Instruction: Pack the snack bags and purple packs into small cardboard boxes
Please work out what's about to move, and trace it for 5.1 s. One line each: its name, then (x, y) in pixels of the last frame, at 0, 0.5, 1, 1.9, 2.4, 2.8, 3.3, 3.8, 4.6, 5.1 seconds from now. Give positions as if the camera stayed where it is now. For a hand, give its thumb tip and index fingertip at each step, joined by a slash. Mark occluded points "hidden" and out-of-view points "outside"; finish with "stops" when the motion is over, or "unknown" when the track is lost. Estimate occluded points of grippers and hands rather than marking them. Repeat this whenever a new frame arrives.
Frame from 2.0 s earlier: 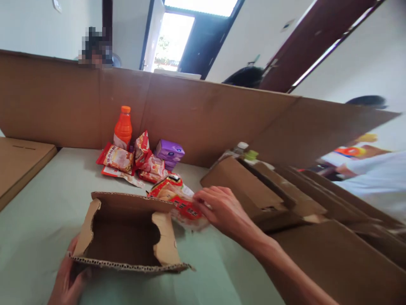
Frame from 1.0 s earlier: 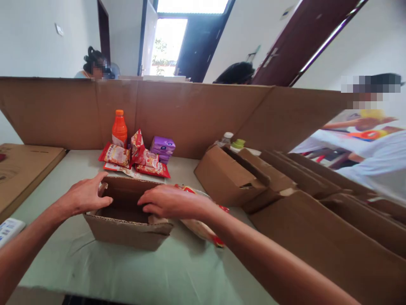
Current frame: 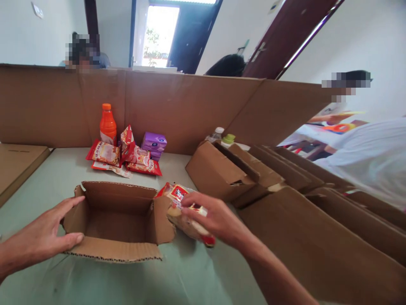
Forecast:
small taped cardboard box: (117, 222) (117, 230) (107, 242) (101, 229) (115, 224) (122, 223) (117, 225) (105, 237) (87, 232) outside
large rice cracker bag: (187, 213) (195, 217) (173, 217) (117, 215) (117, 215) (117, 215) hidden hidden hidden hidden
left hand: (80, 231)/(84, 197) (74, 223)/(81, 203) (68, 222)/(82, 203) (65, 230)/(81, 216) (87, 224)/(87, 201) (89, 222)/(90, 197) (91, 223)/(101, 212) (88, 248)/(95, 229) (91, 264)/(89, 230) (0, 187)/outside
right hand: (180, 208)/(179, 207) (186, 200)/(197, 207) unknown

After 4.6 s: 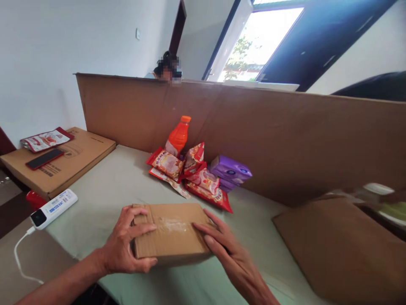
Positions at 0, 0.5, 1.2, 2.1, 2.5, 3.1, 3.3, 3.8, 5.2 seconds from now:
small taped cardboard box: (171, 233) (101, 152) (106, 133) (105, 128) stops
small cardboard box: (330, 250) (330, 250) (330, 250) (330, 250) (372, 249) (234, 284) (230, 289) (226, 291) (201, 219)
left hand: (150, 260)/(156, 228) (93, 158)/(87, 150) (102, 135)/(95, 129) (181, 248)/(185, 229) outside/(223, 291) (156, 254)/(164, 226) (168, 267)/(177, 241) (163, 270)/(176, 265) (167, 239)/(174, 214)
right hand: (205, 237)/(192, 226) (156, 209)/(158, 198) (156, 213)/(153, 211) (223, 210)/(218, 196) (380, 232)/(383, 235) outside outside (246, 302)/outside (192, 161)/(203, 165)

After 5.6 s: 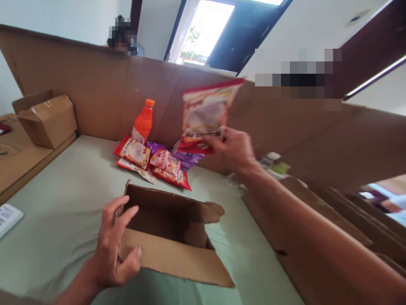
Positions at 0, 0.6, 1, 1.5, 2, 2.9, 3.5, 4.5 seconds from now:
small cardboard box: (171, 233) (180, 252) (182, 243) (183, 237) (178, 228) (178, 221) (168, 222) (147, 212)
red snack bag: (208, 117) (160, 212) (150, 219) (162, 218) (162, 218) hidden hidden hidden
left hand: (132, 246)/(137, 211) (130, 242)/(123, 201) (133, 242)/(131, 202) (131, 244)/(132, 208) (138, 241)/(142, 209) (137, 205)/(137, 183) (139, 213)/(138, 198) (125, 238)/(127, 202)
right hand: (203, 138)/(198, 147) (193, 223)/(181, 220) (182, 226)/(165, 224) (187, 204)/(170, 184) (207, 210)/(194, 204) (220, 212)/(205, 205) (193, 243)/(184, 209) (176, 213)/(173, 197)

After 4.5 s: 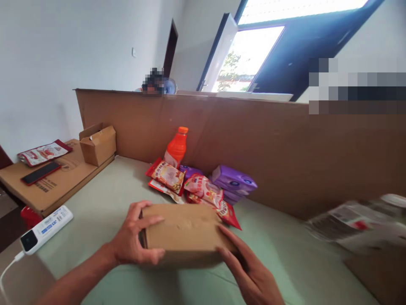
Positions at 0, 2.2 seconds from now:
left hand: (159, 256)/(162, 219) outside/(193, 282)

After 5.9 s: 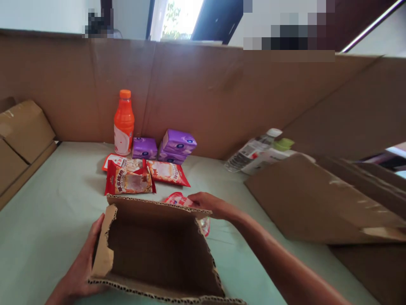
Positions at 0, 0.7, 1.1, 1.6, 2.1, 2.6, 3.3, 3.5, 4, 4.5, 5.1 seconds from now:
small cardboard box with notched flaps: hidden (154, 263) (158, 277) (156, 281) (157, 279) outside (126, 289) (22, 295) (41, 152) (64, 141) (64, 141)
pink snack pouch: (186, 206) (193, 214) stops
red snack bag: (130, 180) (171, 144) (164, 241) (132, 250) (151, 266) hidden hidden hidden hidden hidden hidden
small brown cardboard box: (311, 199) (311, 199) (311, 199) (311, 199) (311, 199) (311, 199) (311, 199) (311, 199) (311, 199) (311, 199) (329, 194)
right hand: (188, 207)/(190, 209) (187, 149)/(182, 152) (207, 258)/(211, 273) (161, 253)/(145, 253) outside/(202, 252) (195, 260)/(198, 217) (173, 252)/(159, 228) (116, 212)/(109, 193) (112, 231)/(105, 225) (105, 224)/(102, 215) (371, 197)/(385, 184)

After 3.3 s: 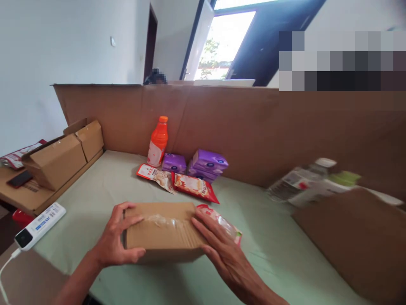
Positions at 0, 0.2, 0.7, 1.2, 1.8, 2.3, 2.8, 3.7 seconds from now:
small cardboard box with notched flaps: (165, 230) (120, 204) (106, 150) (127, 143) stops
small brown cardboard box: (355, 246) (355, 246) (355, 246) (355, 246) outside outside outside (205, 245)
left hand: (140, 249)/(142, 217) (107, 219)/(101, 203) (106, 153)/(97, 148) (130, 171)/(116, 158) outside/(224, 299) (234, 298)/(233, 247) outside/(229, 229) (154, 249)/(147, 198)
right hand: (198, 240)/(187, 216) (152, 200)/(148, 186) (142, 222)/(137, 215) (139, 213)/(137, 206) outside unknown

